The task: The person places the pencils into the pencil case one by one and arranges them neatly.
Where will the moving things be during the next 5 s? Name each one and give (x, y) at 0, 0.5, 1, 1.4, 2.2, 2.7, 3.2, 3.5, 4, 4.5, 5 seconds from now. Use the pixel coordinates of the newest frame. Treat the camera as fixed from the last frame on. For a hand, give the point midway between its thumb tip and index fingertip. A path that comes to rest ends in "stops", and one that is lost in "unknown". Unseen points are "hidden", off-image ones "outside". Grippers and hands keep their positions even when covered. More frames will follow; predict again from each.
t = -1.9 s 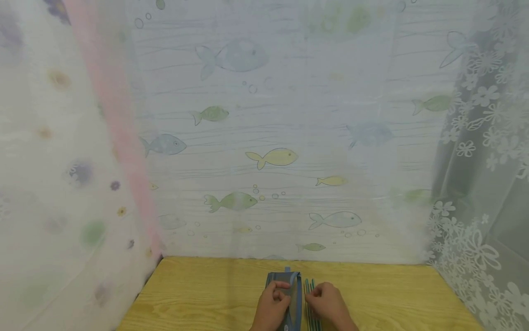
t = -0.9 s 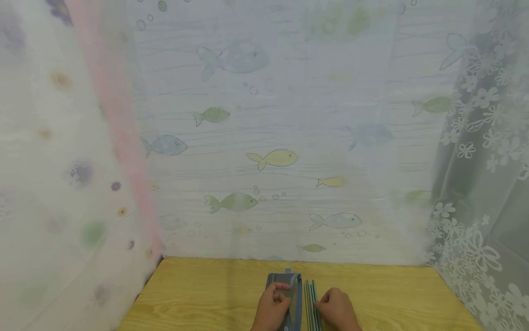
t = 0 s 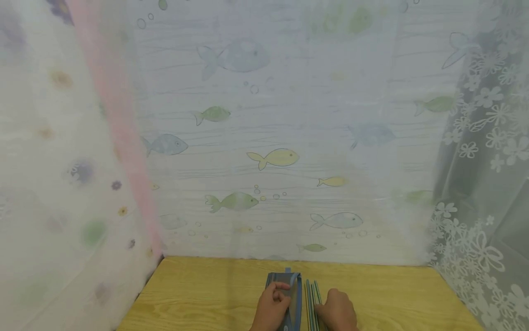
green striped pencil: (321, 305) (323, 306) (323, 305) (320, 304) (308, 304) (302, 301) (297, 299) (295, 300) (294, 301) hidden hidden
right hand: (321, 311) (321, 312) (322, 311) (321, 311) (310, 309) (303, 306) (298, 301) (297, 300) (294, 301) (297, 302) (306, 304)

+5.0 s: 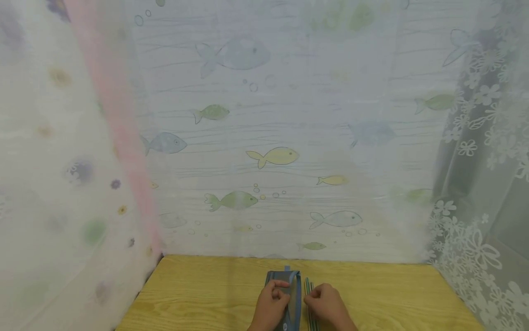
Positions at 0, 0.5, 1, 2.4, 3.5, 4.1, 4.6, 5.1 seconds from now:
green striped pencil: (314, 306) (314, 306) (314, 306) (320, 306) (314, 303) (308, 302) (302, 300) (299, 299)
right hand: (306, 302) (312, 304) (317, 310) (321, 312) (315, 308) (309, 305) (304, 302) (299, 300)

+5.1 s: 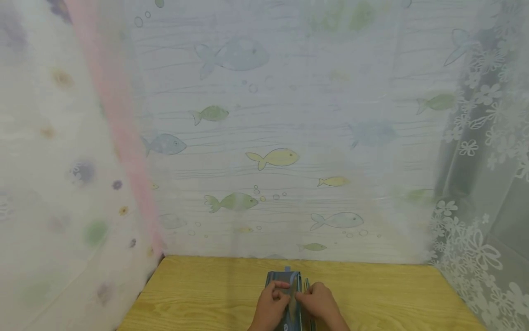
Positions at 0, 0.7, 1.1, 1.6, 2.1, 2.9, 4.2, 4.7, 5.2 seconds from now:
right hand: (300, 301) (298, 299) (294, 300) (294, 300) (298, 301) (308, 304) (316, 311) stops

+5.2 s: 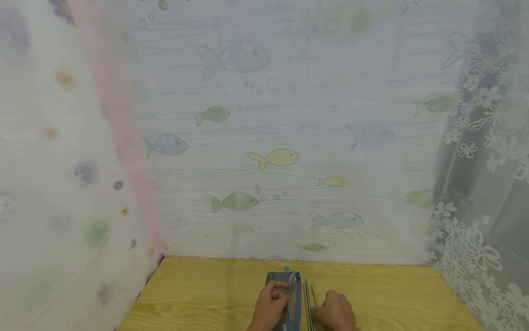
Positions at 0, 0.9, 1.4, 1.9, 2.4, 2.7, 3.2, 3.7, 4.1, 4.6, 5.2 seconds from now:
yellow and black pencil: (317, 307) (308, 304) (303, 301) (296, 299) (292, 302) (291, 302) hidden hidden hidden hidden hidden
right hand: (319, 314) (310, 306) (305, 302) (298, 299) (293, 299) (291, 299) (292, 301) (297, 301) (303, 301) (308, 304) (313, 310)

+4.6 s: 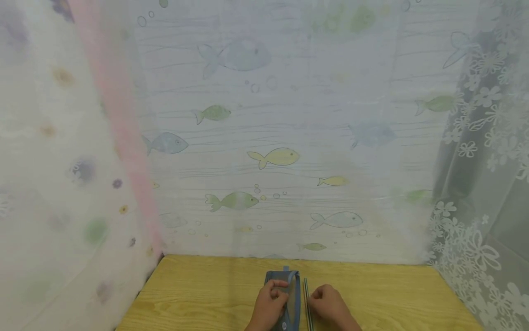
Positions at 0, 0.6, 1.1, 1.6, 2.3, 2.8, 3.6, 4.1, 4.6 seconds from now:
green striped pencil: (308, 303) (308, 303) (311, 303) (312, 303) (312, 302) (308, 302) (301, 301) (296, 300) (295, 302)
right hand: (308, 303) (312, 309) (313, 307) (313, 306) (313, 308) (310, 309) (304, 307) (299, 306) (297, 305)

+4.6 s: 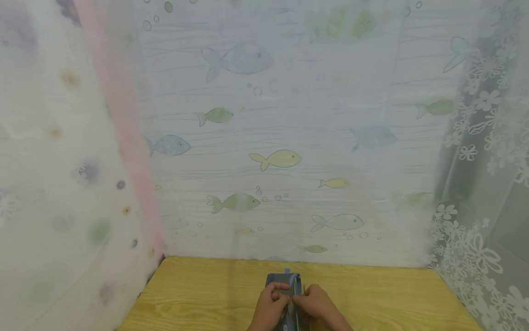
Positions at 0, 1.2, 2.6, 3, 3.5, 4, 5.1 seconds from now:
right hand: (297, 305) (294, 304) (306, 312) (309, 317) (311, 318) (313, 316) (309, 312)

